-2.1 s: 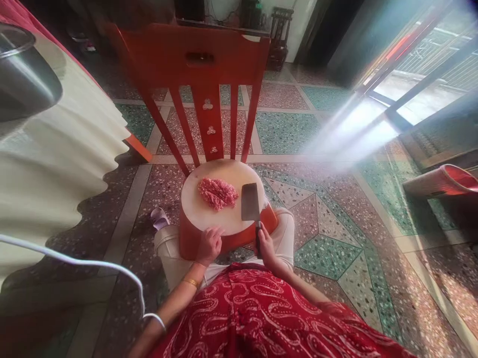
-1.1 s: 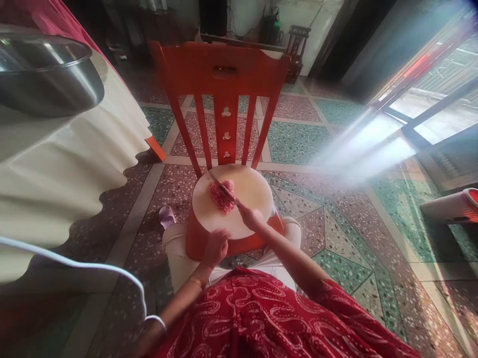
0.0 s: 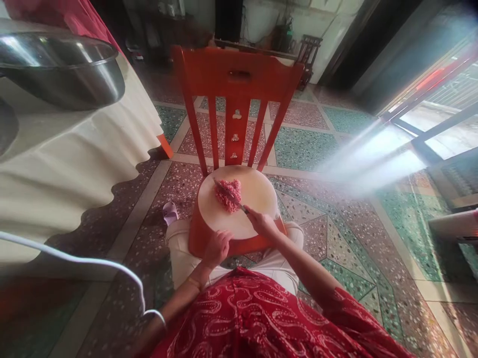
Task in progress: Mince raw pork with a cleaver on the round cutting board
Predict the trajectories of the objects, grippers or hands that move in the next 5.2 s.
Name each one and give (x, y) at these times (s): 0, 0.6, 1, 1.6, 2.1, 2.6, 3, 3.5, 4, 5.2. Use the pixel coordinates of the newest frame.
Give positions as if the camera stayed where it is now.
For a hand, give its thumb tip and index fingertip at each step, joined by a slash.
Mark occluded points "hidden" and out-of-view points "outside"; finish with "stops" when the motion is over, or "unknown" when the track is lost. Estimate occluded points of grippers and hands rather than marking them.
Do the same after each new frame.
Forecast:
steel cleaver with dark handle: (229, 195) (231, 196) (226, 189) (234, 193) (228, 180) (230, 194) (231, 178) (234, 192) (237, 174) (258, 194)
right hand: (248, 213)/(244, 203) (248, 211)/(245, 202) (247, 214)/(243, 202) (251, 209)/(248, 201) (248, 206)/(246, 196) (247, 207)/(244, 197) (250, 204)/(247, 195) (251, 205)/(248, 197) (255, 203)/(253, 194) (270, 210)/(265, 208)

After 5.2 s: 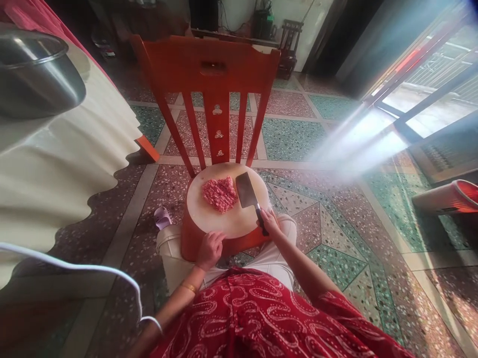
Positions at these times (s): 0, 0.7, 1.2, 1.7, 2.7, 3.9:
steel cleaver with dark handle: (247, 193) (222, 171) (208, 180) (217, 199) (216, 198) (216, 205)
right hand: (260, 208)/(255, 206) (248, 204)/(243, 192) (235, 207)/(231, 198) (236, 211)/(232, 203) (239, 214)/(234, 205) (238, 215)/(233, 207)

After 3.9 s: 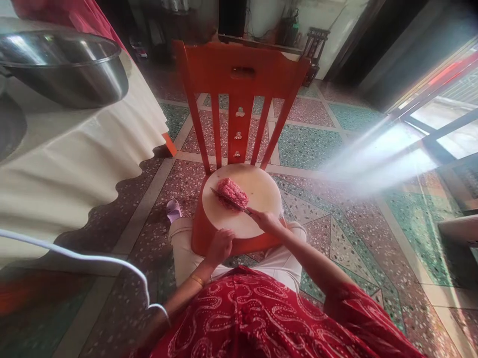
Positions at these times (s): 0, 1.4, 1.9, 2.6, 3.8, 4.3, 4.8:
steel cleaver with dark handle: (229, 201) (233, 185) (262, 197) (241, 189) (234, 172) (235, 188) (239, 170)
right hand: (250, 214)/(246, 205) (254, 206)/(250, 197) (276, 222)/(271, 216) (252, 214)/(250, 208) (252, 208)/(249, 196) (251, 206)/(247, 198) (254, 204)/(252, 194)

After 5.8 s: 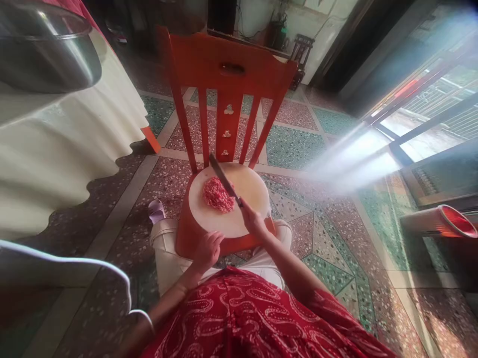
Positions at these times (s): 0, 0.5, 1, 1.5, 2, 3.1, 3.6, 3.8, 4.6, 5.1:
steel cleaver with dark handle: (224, 179) (221, 192) (215, 199) (205, 202) (231, 185) (227, 188) (226, 176) (228, 182) (226, 182) (229, 183)
right hand: (243, 209)/(240, 200) (239, 212)/(235, 203) (237, 223)/(233, 212) (225, 224)/(223, 212) (247, 203)/(241, 202) (244, 205)/(241, 198) stops

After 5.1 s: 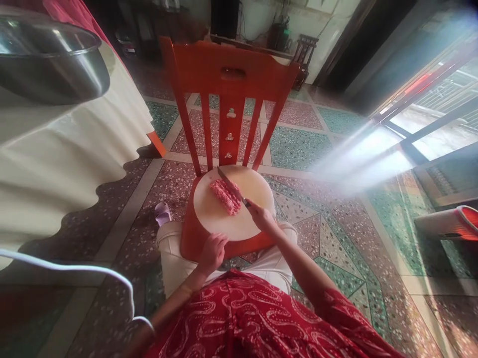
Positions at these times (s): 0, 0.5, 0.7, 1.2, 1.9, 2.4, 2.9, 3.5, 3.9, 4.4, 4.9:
steel cleaver with dark handle: (232, 186) (228, 185) (230, 182) (249, 176) (226, 191) (233, 165) (224, 199) (223, 182) (230, 209) (234, 210) (232, 189)
right hand: (248, 209)/(245, 201) (247, 209)/(244, 201) (248, 208)/(244, 200) (265, 198)/(261, 195) (248, 198)/(242, 192) (254, 209)/(252, 195) (242, 214)/(239, 204) (245, 215)/(242, 204) (262, 231)/(257, 220) (262, 211)/(258, 204) (253, 199)/(248, 202)

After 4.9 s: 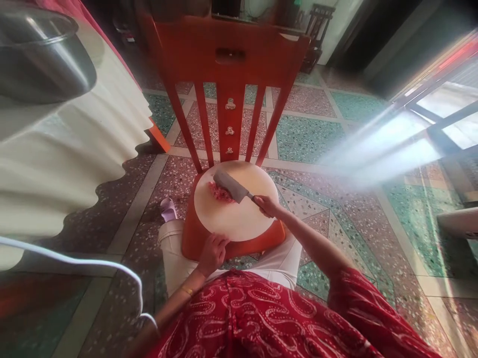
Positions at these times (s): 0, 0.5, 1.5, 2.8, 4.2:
steel cleaver with dark handle: (233, 187) (232, 187) (219, 194) (242, 190) hidden
right hand: (255, 198)/(250, 200) (247, 211)/(244, 198) (236, 215)/(234, 203) (260, 214)/(256, 204) unknown

